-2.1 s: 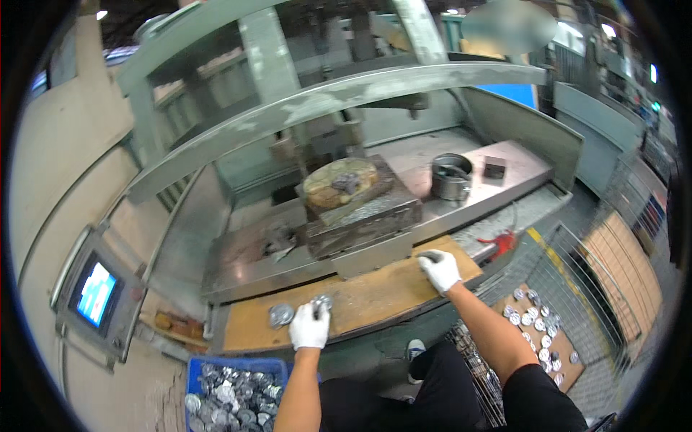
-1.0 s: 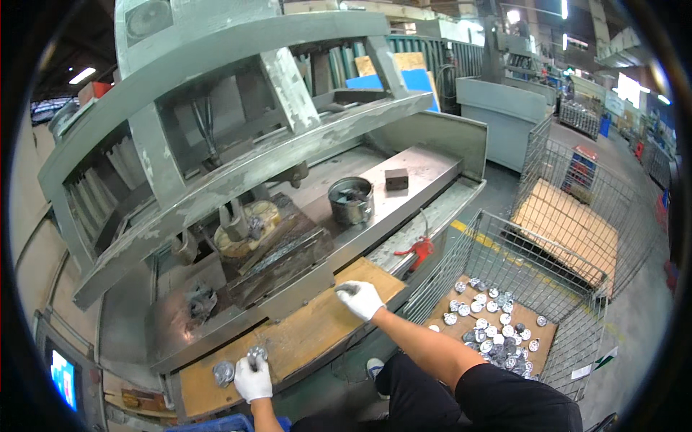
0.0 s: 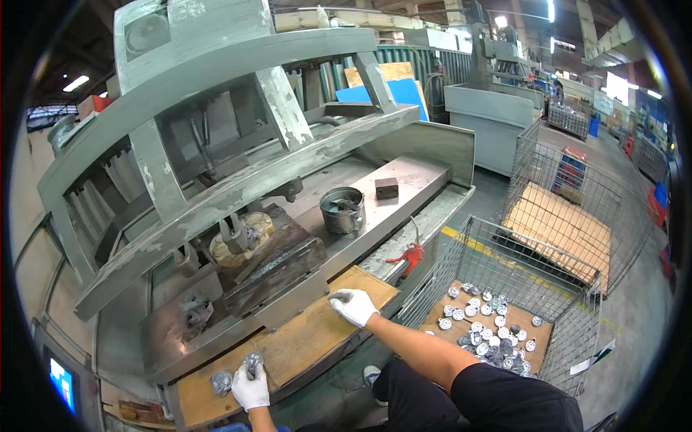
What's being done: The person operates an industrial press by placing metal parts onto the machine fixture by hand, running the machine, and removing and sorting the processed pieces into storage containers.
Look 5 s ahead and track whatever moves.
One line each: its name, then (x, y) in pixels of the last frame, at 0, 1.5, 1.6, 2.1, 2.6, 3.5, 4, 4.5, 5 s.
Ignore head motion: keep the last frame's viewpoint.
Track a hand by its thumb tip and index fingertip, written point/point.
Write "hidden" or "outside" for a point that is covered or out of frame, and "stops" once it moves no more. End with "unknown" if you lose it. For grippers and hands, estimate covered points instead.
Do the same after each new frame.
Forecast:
round silver metal casting: (249, 235) (249, 235) (249, 235) (234, 250) (287, 265) hidden hidden hidden hidden
round silver metal casting: (252, 362) (253, 360) (253, 359) (252, 359) (254, 357) (226, 257) (221, 260) (216, 263) (216, 263)
left hand: (258, 366)/(250, 367) (265, 364)/(263, 367) (266, 364)/(264, 367) (265, 364)/(264, 366) (266, 364)/(261, 367) (225, 260)/(220, 266) (227, 262)/(220, 262) (193, 345)/(188, 348) (242, 388)/(221, 368)
right hand: (332, 302)/(332, 297) (318, 309)/(315, 304) (304, 315)/(300, 310) (224, 265)/(230, 260) (287, 271)/(287, 267) (454, 340)/(452, 326) (346, 303)/(337, 290) (342, 293)/(339, 289) (343, 293)/(340, 290)

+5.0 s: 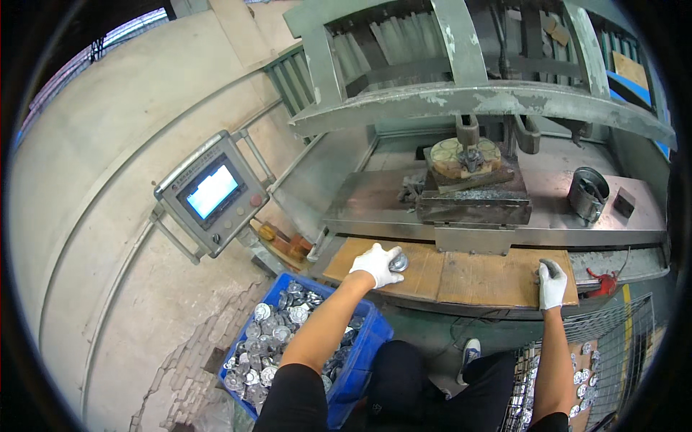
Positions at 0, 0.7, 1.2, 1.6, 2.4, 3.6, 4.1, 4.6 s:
round silver metal casting: (397, 261) (407, 258) (417, 272) (428, 263) stops
left hand: (402, 278)/(398, 250) (400, 251)/(402, 249) (418, 277)/(410, 272) (429, 269)/(419, 268) (427, 270)/(418, 270) stops

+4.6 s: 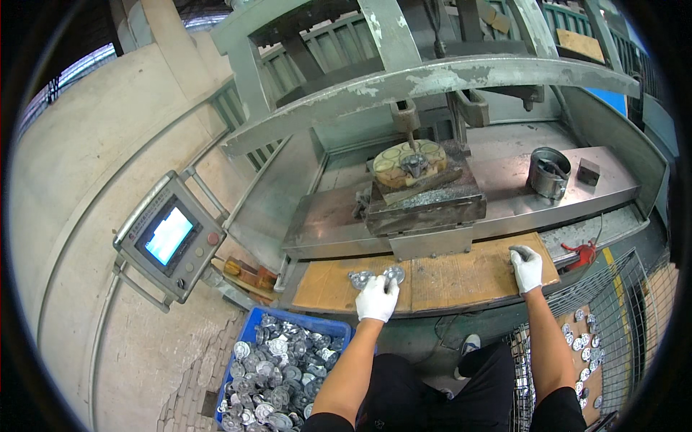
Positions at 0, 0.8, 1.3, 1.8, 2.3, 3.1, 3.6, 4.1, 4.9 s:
right hand: (512, 253)/(511, 250) (511, 254)/(509, 250) (511, 254)/(508, 252) (511, 254)/(509, 251) (511, 254)/(508, 251) (511, 254)/(509, 251) (511, 255)/(509, 251) (501, 253)/(500, 248) (427, 171)/(434, 168)

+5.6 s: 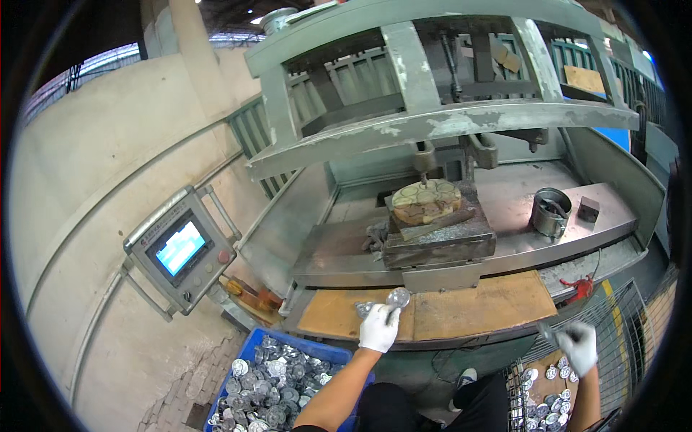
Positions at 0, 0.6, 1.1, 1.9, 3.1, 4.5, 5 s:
round silver metal casting: (398, 298) (429, 208) (426, 208) hidden hidden (425, 204) (425, 204)
round silver metal casting: (364, 309) (364, 309) (364, 309) (364, 309) hidden (390, 311) (396, 306)
left hand: (401, 309)/(396, 307) (439, 211)/(428, 212) (434, 208)/(430, 205) (405, 234)/(392, 228) (371, 296)/(369, 293) (397, 314)/(382, 315) (396, 308)/(386, 311)
right hand: (559, 340)/(559, 340) (556, 410)/(560, 403) (548, 312)/(547, 301) (511, 295)/(513, 287) (514, 299)/(513, 293) (518, 295)/(519, 287) (513, 287)/(512, 284)

